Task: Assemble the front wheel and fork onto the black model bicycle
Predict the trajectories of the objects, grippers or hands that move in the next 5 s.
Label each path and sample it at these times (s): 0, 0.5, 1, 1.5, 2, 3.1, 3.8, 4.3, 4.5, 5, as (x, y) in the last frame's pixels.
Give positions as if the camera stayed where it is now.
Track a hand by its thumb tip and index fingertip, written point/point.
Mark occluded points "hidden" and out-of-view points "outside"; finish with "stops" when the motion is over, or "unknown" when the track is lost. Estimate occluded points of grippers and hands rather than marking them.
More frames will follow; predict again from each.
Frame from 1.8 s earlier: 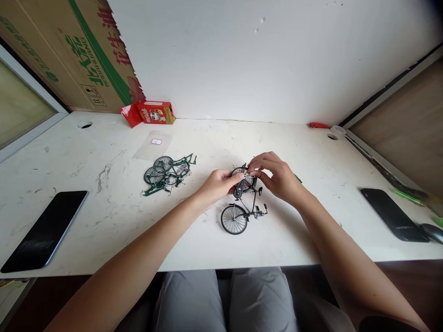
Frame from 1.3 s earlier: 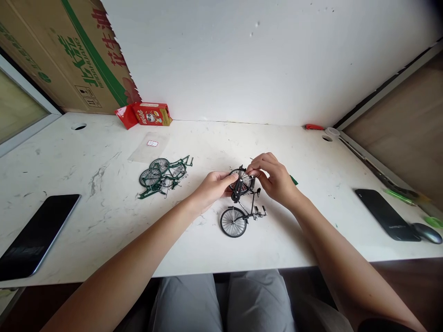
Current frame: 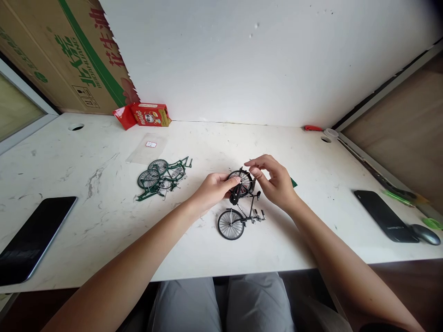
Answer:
black model bicycle: (239, 203) (239, 202) (238, 202) (238, 202) (239, 203) (238, 203) (222, 182) (224, 186) (224, 186) (219, 179)
left hand: (244, 176)/(245, 183) (242, 176)/(242, 183) (243, 176)/(243, 183) (243, 176)/(242, 184) (244, 177)/(243, 184) (245, 178)/(244, 184) (218, 157)/(218, 162) (223, 161)/(222, 164) (223, 162)/(223, 165) (214, 155)/(215, 159)
right hand: (253, 168)/(246, 166) (249, 171)/(243, 169) (248, 171)/(244, 167) (248, 172)/(245, 167) (250, 172)/(247, 170) (250, 169)/(247, 169) (246, 172)/(243, 175) (263, 164)/(259, 162) (259, 166)/(256, 165) (244, 176)/(239, 179)

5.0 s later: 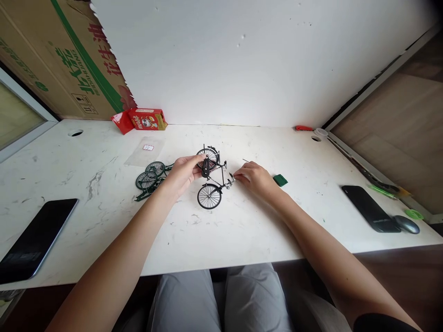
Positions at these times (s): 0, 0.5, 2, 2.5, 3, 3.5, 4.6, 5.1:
black model bicycle: (213, 178) (217, 188) (229, 202) (225, 202) stops
left hand: (207, 155)/(208, 159) (218, 165)/(218, 169) (232, 175)/(234, 181) (231, 177)/(232, 184) stops

